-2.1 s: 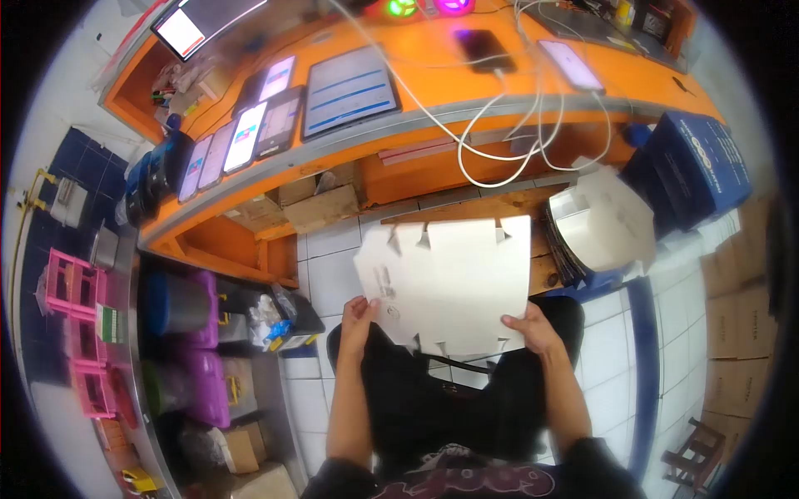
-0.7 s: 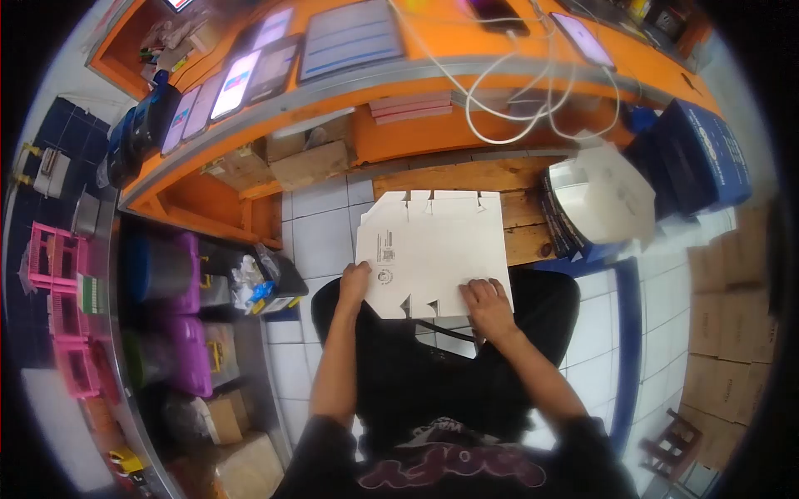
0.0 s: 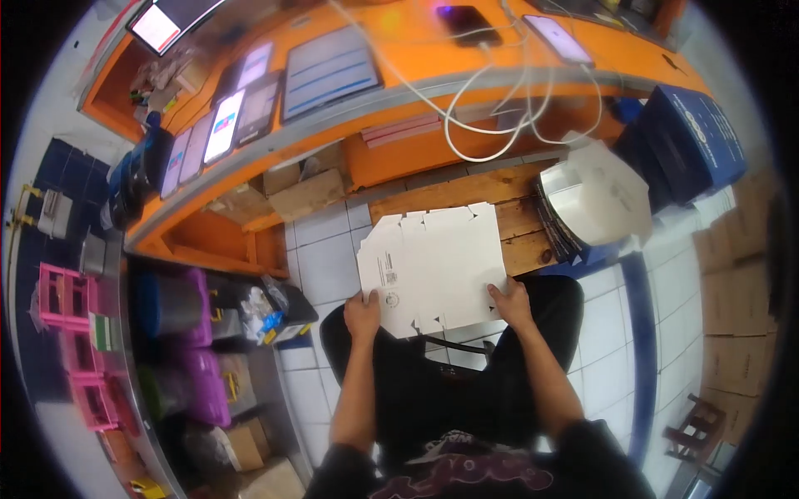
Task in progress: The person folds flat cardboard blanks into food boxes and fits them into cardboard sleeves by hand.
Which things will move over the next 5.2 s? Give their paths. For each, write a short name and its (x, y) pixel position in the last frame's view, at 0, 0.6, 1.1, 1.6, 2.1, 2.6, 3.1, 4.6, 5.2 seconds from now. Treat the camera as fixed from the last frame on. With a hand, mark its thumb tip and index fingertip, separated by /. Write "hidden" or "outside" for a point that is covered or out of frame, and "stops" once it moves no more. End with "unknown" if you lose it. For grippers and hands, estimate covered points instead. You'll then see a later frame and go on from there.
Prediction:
stack of flat white cardboard blanks: (432, 272) (446, 283) (448, 290) (448, 290) (439, 272) (432, 273) (432, 268) (438, 272) (438, 297)
left hand: (376, 291)/(369, 294) (371, 307)/(342, 285) (371, 294)/(363, 279) (374, 293)/(363, 279) (362, 292)/(351, 279) (370, 279)/(357, 270) (370, 278)/(361, 275) (359, 293)/(349, 272) (367, 295)/(361, 294)
right hand: (489, 288)/(501, 275) (523, 312)/(525, 296) (512, 286)/(516, 267) (511, 286)/(514, 271) (505, 274)/(518, 256) (488, 269)/(505, 254) (486, 264)/(503, 250) (493, 275)/(495, 261) (493, 283)/(492, 278)

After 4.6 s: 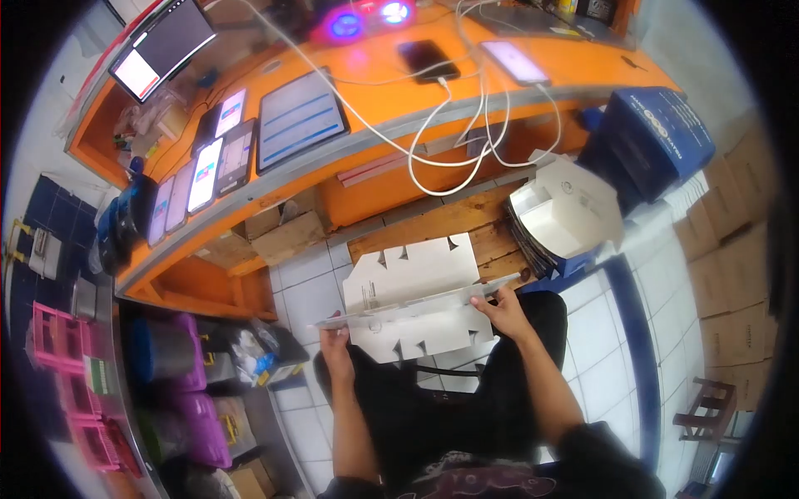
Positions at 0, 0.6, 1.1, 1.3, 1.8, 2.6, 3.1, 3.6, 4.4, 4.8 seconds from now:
stack of flat white cardboard blanks: (418, 303) (421, 327) (414, 292) (416, 297) (415, 297) (426, 302) (424, 303) (427, 314) (455, 307) (466, 308)
left hand: (345, 330)/(334, 311) (353, 332)/(347, 330) (360, 318)/(344, 309) (362, 325)/(346, 317) (357, 324)/(346, 316) (363, 325)/(355, 318) (359, 330)/(336, 305) (360, 321)/(335, 290) (465, 292)/(456, 264) (507, 302)/(503, 278)
right hand: (472, 299)/(473, 286) (473, 307)/(472, 303) (470, 295)/(488, 278) (468, 300)/(484, 283) (469, 299)/(483, 286) (483, 300)/(492, 291) (484, 300)/(485, 285) (487, 325)/(490, 302) (468, 323)/(465, 305) (471, 323)/(471, 306)

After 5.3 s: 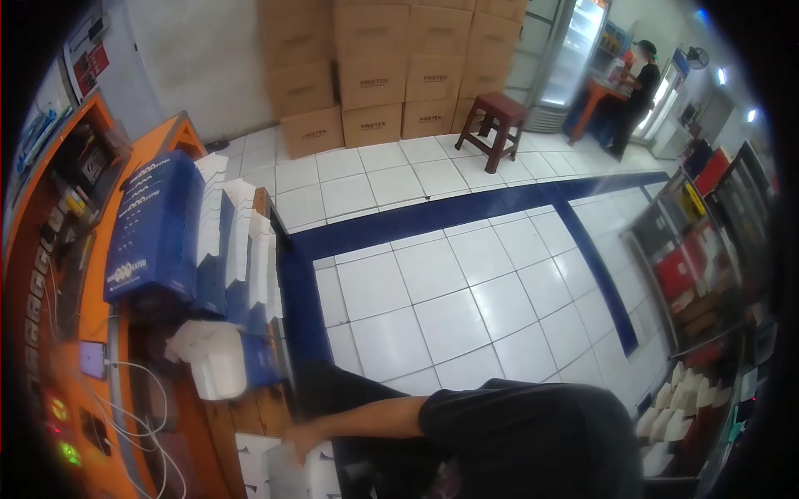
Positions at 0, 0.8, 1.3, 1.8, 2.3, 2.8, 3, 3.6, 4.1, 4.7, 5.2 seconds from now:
stack of flat white cardboard blanks: (288, 473) (289, 474) (290, 475) (284, 471) (287, 489) (296, 494) outside (291, 496) stops
left hand: (287, 433)/(271, 426) (282, 436)/(270, 429) (278, 441)/(270, 435) (274, 453)/(269, 447) outside outside outside outside outside outside outside
right hand: (302, 469)/(289, 461) (307, 466)/(296, 459) (308, 472)/(293, 466) (305, 468)/(292, 457) (313, 477)/(286, 455) (333, 476)/(318, 481) (328, 477)/(320, 480) (322, 476)/(314, 472) (322, 477)/(313, 473) (326, 456)/(313, 459) (320, 449)/(314, 451)

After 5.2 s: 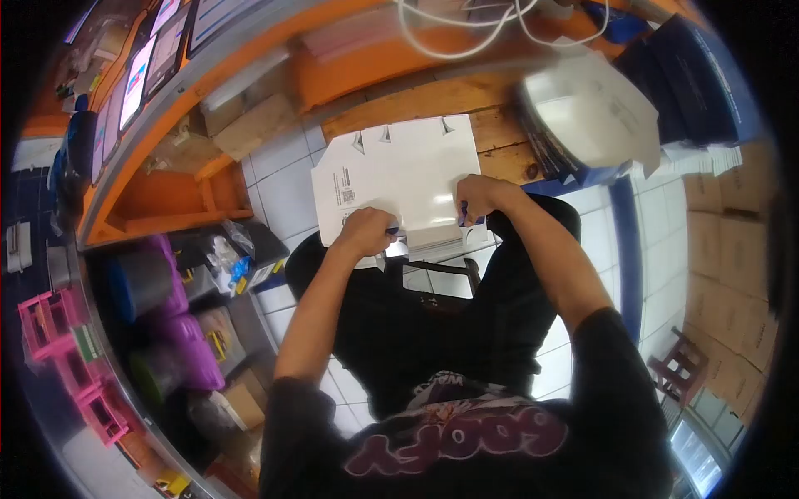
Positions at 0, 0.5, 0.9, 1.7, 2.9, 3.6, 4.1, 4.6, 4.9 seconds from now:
stack of flat white cardboard blanks: (398, 187) (391, 202) (356, 240) (422, 200) (404, 229) (419, 201) (413, 195) (410, 187) (411, 179)
left hand: (389, 241)/(388, 234) (384, 274)/(362, 270) (348, 295)/(337, 280) (352, 238)/(371, 206) (344, 223)/(336, 222) (360, 215)/(358, 210) (363, 217)/(349, 214) (365, 260)/(346, 232) (373, 266)/(371, 238)
right hand: (471, 227)/(463, 217) (452, 255)/(455, 245) (390, 327)/(394, 298) (502, 195)/(496, 176) (487, 202)/(483, 192) (418, 270)/(406, 228) (420, 258)/(408, 237) (411, 233)/(407, 219) (412, 233)/(408, 218)

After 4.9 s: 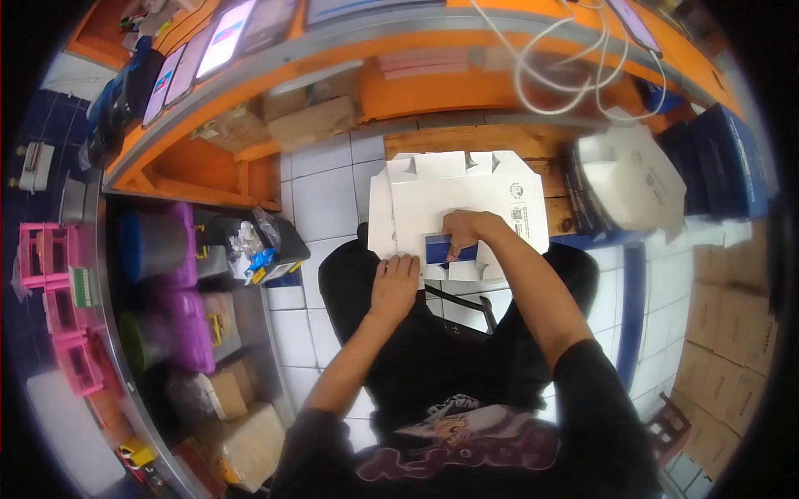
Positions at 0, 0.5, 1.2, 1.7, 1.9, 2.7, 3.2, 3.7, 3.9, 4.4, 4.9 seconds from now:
stack of flat white cardboard blanks: (464, 210) (483, 212) (497, 233) (490, 212) (501, 208) (529, 220) (559, 212) (560, 175) (560, 178) (498, 231) (485, 311)
left hand: (411, 284)/(417, 256) (411, 271)/(412, 264) (412, 266)/(408, 256) (415, 273)/(410, 260) (408, 235)/(396, 234) (423, 225)/(422, 224) (408, 202)/(422, 217) (546, 201)/(526, 229) (549, 205)/(521, 235) (337, 277)/(329, 270) (396, 282)/(388, 264)
right hand: (455, 259)/(452, 245) (455, 263)/(451, 250) (493, 269)/(489, 257) (486, 260)/(484, 250) (489, 260)/(485, 250) (493, 277)/(492, 266) (490, 247)/(482, 218) (497, 251)/(488, 225) (501, 249)/(491, 223) (458, 293)/(451, 254) (472, 257)/(472, 252)

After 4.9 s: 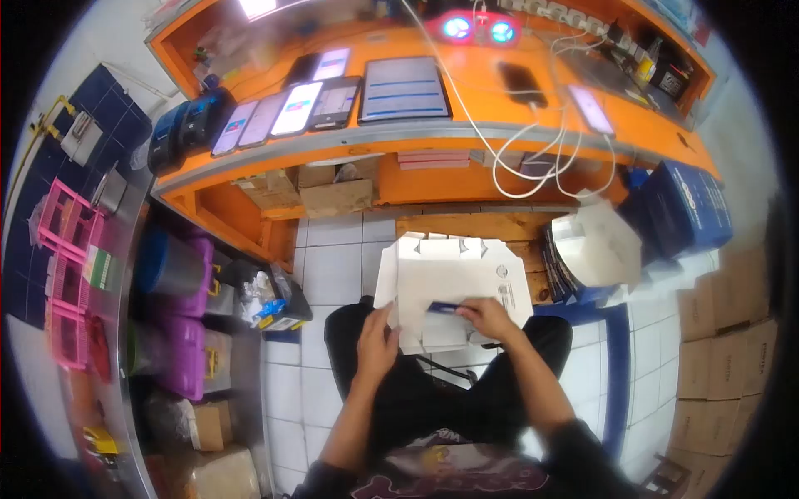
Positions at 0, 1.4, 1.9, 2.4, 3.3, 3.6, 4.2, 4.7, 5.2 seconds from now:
stack of flat white cardboard blanks: (459, 289) (472, 278) stops
blue and orange Mang Katsu box blank: (457, 287) (469, 274) (421, 243) (452, 285) (453, 349) (480, 330) (481, 322) (507, 344) (489, 347)
left hand: (397, 327)/(392, 311) (436, 297)/(429, 296) (395, 280)/(395, 282) (452, 344)/(449, 332) (434, 348)/(434, 345) (463, 376)/(450, 332) (453, 353)/(452, 330) (440, 363)/(434, 347) (446, 359)/(449, 350)
right hand: (459, 313)/(459, 311) (490, 297)/(493, 294) (501, 289)/(519, 263) (482, 322)/(491, 304) (483, 342)/(490, 344) (475, 333)/(473, 332) (475, 329)/(468, 335) (433, 368)/(430, 356) (438, 359)/(439, 347)

